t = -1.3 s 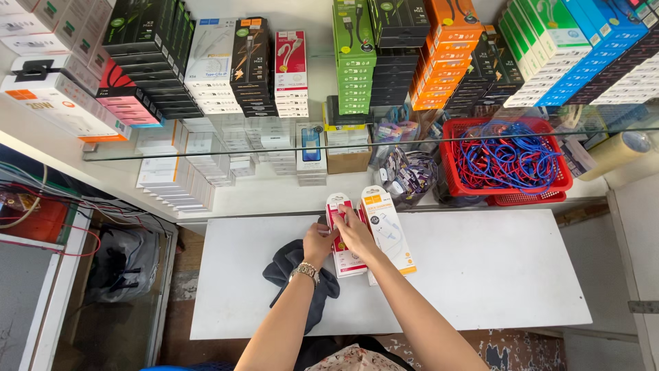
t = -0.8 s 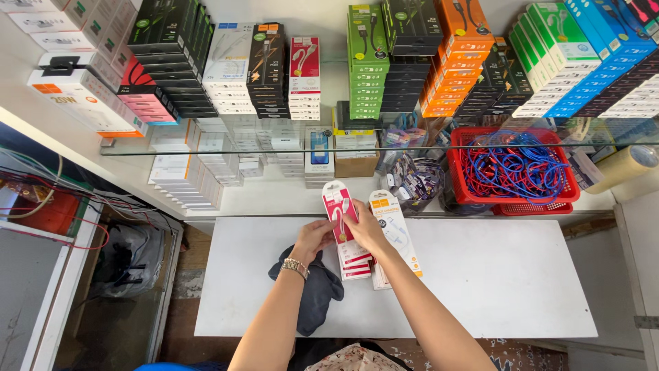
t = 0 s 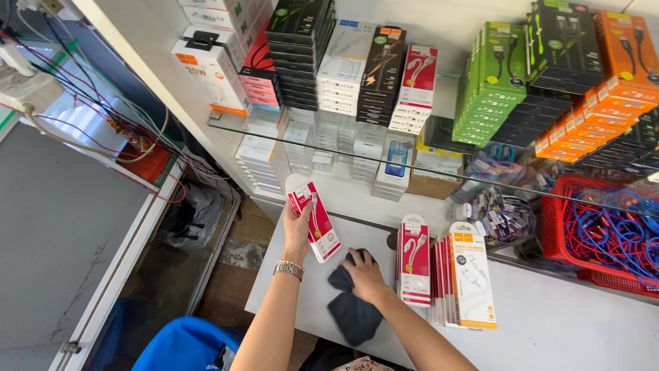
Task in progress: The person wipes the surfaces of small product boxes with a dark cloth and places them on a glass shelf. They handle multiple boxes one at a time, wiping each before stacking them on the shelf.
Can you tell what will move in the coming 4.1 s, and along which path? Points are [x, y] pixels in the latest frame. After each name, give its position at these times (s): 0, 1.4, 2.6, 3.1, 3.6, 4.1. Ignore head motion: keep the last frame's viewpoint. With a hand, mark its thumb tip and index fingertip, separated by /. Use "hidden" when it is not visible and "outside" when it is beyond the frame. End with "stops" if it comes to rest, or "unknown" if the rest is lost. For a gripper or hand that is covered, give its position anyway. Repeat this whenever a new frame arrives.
dark gray cloth: [355, 299] [394, 216] [368, 282] stops
red and white cable box: [313, 218] [373, 222] [415, 120] [431, 68] stops
left hand: [310, 203]/[305, 193] [383, 223]/[380, 212] [389, 158]/[385, 131] [414, 122]/[413, 97] [420, 125]/[408, 93] [417, 147]/[405, 114]
right hand: [349, 279]/[350, 259] [397, 193]/[393, 186] [418, 156]/[424, 144] [436, 89]/[450, 77] [437, 91]/[448, 79] [455, 108]/[459, 104]

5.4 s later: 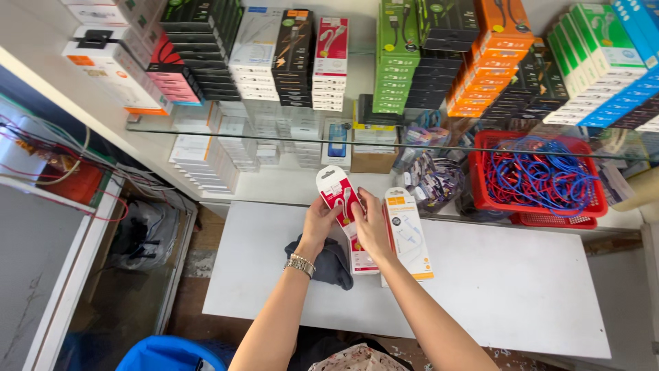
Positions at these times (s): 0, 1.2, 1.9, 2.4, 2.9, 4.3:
dark gray cloth: [327, 263] [326, 191] [327, 204] [322, 218] [320, 256] [320, 256]
red and white cable box: [342, 204] [300, 208] [295, 188] [284, 213] [277, 218] [331, 39]
left hand: [339, 206]/[337, 194] [299, 219]/[298, 209] [295, 195]/[294, 184] [267, 215]/[270, 212] [269, 211]/[262, 202] [313, 76]/[310, 64]
right hand: [355, 206]/[362, 191] [317, 183]/[328, 175] [324, 201]/[332, 186] [322, 209]/[328, 199] [316, 217]/[311, 216] [334, 83]/[344, 57]

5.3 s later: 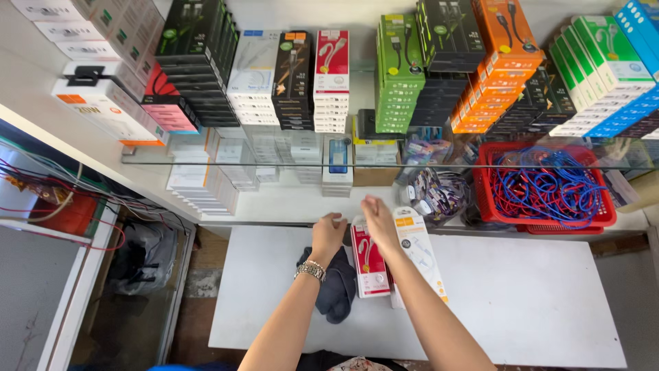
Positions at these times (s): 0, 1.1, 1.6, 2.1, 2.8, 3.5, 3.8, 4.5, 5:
dark gray cloth: [334, 285] [334, 285] [325, 286] [312, 228] [342, 212] [311, 228] [318, 242] [324, 244] [325, 268]
red and white cable box: [370, 260] [356, 245] [280, 253] [269, 248] [326, 253] [342, 269] [265, 223] [269, 235] [304, 194]
left hand: [344, 218]/[341, 214] [348, 229]/[345, 226] [272, 238]/[263, 236] [273, 244]/[268, 236] [329, 246]/[325, 233] [297, 219]/[307, 215] [243, 215]/[252, 207] [246, 229]/[255, 222] [299, 205]/[278, 182]
right hand: [364, 201]/[368, 196] [346, 216]/[343, 222] [318, 258]/[311, 233] [324, 218]/[324, 207] [340, 198]/[349, 183] [315, 230]/[307, 201] [327, 243]/[323, 220] [324, 246]/[332, 228] [330, 222]/[324, 200]

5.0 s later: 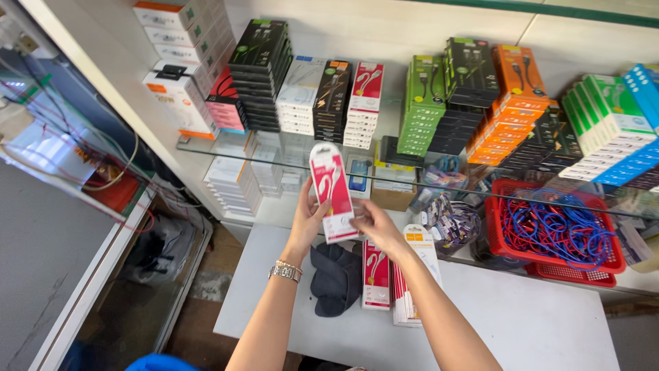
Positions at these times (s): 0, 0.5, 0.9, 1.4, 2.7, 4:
red and white cable box: [333, 193] [370, 87] [372, 73] stops
left hand: [327, 202]/[311, 181] [351, 112]/[350, 101] [356, 89]/[356, 80] [359, 89]/[361, 83] [338, 128]/[335, 110] [362, 227]/[366, 230]
right hand: [351, 222]/[349, 202] [378, 112]/[387, 99] [380, 94]/[388, 86] [390, 92]/[382, 94] [392, 101]/[389, 104] [387, 214]/[380, 218]

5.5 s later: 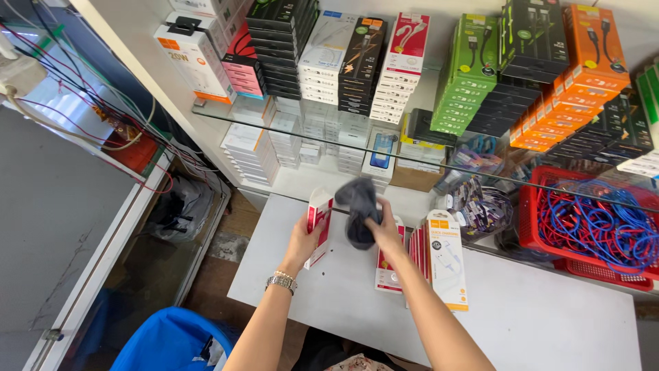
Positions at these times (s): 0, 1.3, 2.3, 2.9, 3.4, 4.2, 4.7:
dark gray cloth: [359, 211] [362, 223] [389, 200] [356, 271] [352, 264] stops
red and white cable box: [318, 227] [307, 202] [358, 226] [319, 210] [385, 92] [416, 29] [414, 37]
left hand: [323, 221]/[322, 219] [298, 193]/[296, 190] [353, 202]/[337, 187] [309, 191]/[299, 181] [363, 126]/[355, 99] [397, 44]/[385, 29] [383, 60]/[375, 32]
right hand: [362, 219]/[371, 198] [366, 227]/[376, 209] [380, 201]/[365, 199] [354, 246]/[363, 237] [387, 134]/[407, 106] [426, 52]/[430, 51] [429, 100]/[438, 92]

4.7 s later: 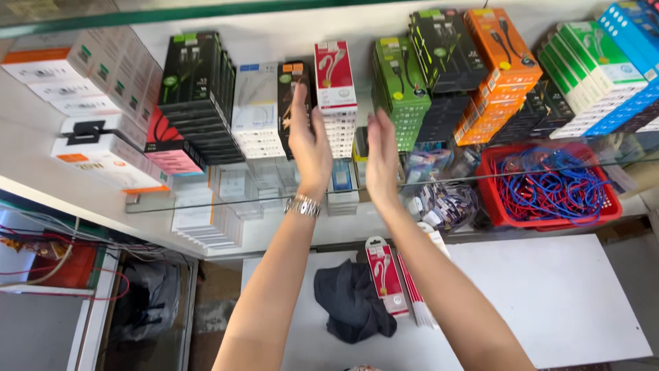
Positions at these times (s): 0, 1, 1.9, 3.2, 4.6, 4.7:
dark gray cloth: [352, 301] [382, 254] [390, 247] [370, 246] [390, 325] [390, 325]
red and white cable box: [385, 276] [394, 300] [361, 235] [345, 245] [347, 121] [343, 91]
left hand: [317, 110]/[301, 86] [372, 280]/[359, 263] [357, 240]/[363, 232] [345, 241]/[344, 232] [329, 168]/[317, 145] [325, 134]/[315, 119]
right hand: [373, 131]/[376, 117] [390, 262]/[394, 236] [387, 256]/[397, 223] [368, 240]/[370, 216] [361, 156]/[362, 129] [355, 119]/[358, 97]

